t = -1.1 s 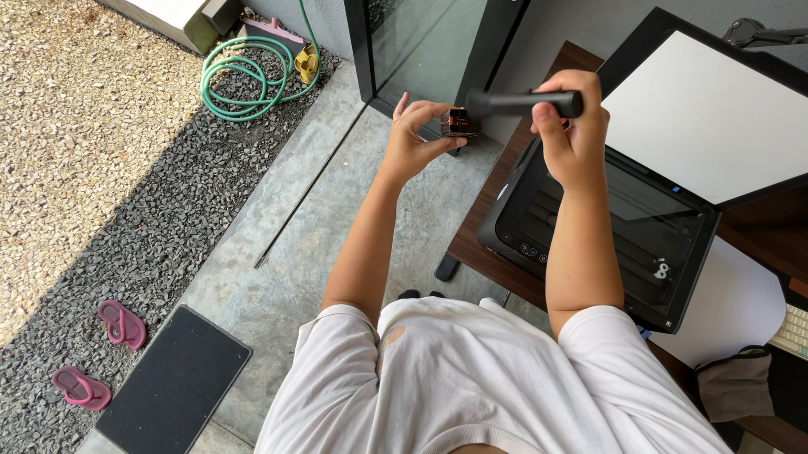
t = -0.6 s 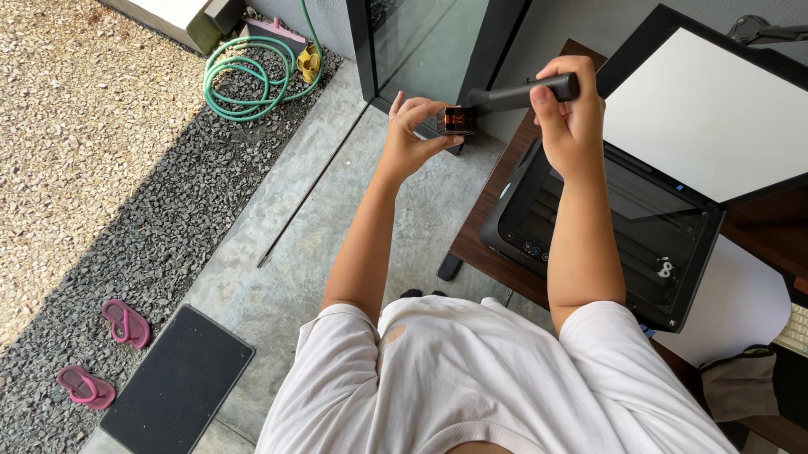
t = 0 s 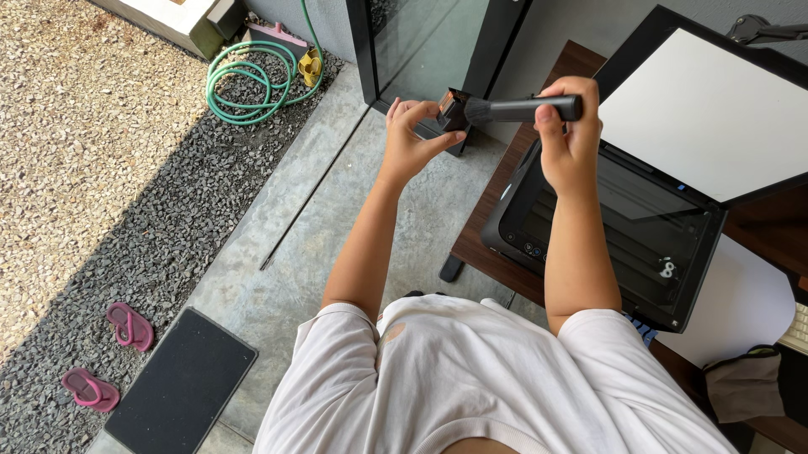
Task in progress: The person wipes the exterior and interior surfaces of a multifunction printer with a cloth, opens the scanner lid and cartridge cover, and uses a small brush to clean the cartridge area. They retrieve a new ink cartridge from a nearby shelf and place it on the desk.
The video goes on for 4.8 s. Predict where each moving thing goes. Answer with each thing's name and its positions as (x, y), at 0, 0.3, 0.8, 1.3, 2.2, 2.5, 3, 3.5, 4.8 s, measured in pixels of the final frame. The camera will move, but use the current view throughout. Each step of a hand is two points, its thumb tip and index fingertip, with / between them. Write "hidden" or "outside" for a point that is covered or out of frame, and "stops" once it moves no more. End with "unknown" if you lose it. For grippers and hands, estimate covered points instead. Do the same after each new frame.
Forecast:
black cleaning brush: (523, 110) (498, 126) (512, 130) (464, 144) (757, 318) (707, 319) (714, 319) hidden (670, 316)
black ink cartridge: (452, 111) (454, 109) (456, 111) (448, 104) (682, 203) (768, 247) (791, 289) (789, 307) (702, 321)
left hand: (462, 138)/(445, 114) (461, 136)/(443, 113) (458, 131)/(439, 116) (445, 116)/(431, 115) (646, 223)/(647, 205) (721, 263)/(731, 241) (744, 303)/(759, 282) (739, 312)/(763, 298) (728, 271)/(746, 254)
right hand: (536, 102)/(543, 95) (493, 132)/(509, 116) (498, 130)/(514, 118) (454, 163)/(471, 151) (747, 329)/(762, 326) (678, 323)/(700, 316) (701, 312)/(709, 311) (762, 302)/(742, 296) (675, 316)/(696, 327)

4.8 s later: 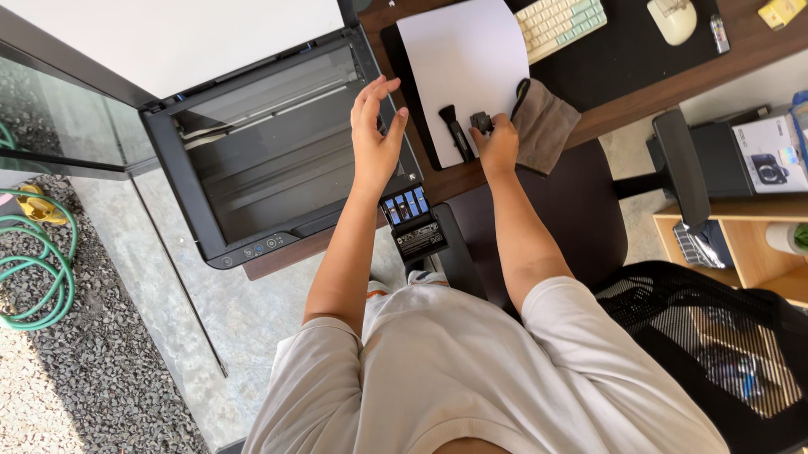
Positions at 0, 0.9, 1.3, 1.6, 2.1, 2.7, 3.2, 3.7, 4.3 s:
black cleaning brush: (457, 134) (457, 134) (457, 134) (457, 134) (446, 136) (462, 164) (402, 207) (364, 213) (416, 195)
black ink cartridge: (481, 124) (449, 174) stops
blue ink tank cap: (393, 212) (393, 212) (393, 212) (393, 212) (393, 212) (381, 209) (362, 250) (362, 235) (380, 200)
left hand: (404, 110)/(396, 85) (231, 217)/(198, 203) (250, 234)/(201, 212) (313, 244)/(281, 223) (379, 246)/(358, 228) (383, 223)/(372, 202) (370, 249)/(364, 244) (365, 240)/(356, 237) (375, 210)/(373, 184)
right hand: (471, 130)/(492, 122) (366, 181)/(381, 153) (443, 208)/(457, 187) (453, 205)/(453, 188) (445, 172)/(440, 152) (460, 173)/(473, 162) (404, 210)/(407, 196) (364, 222)/(364, 209) (408, 199)/(413, 190)

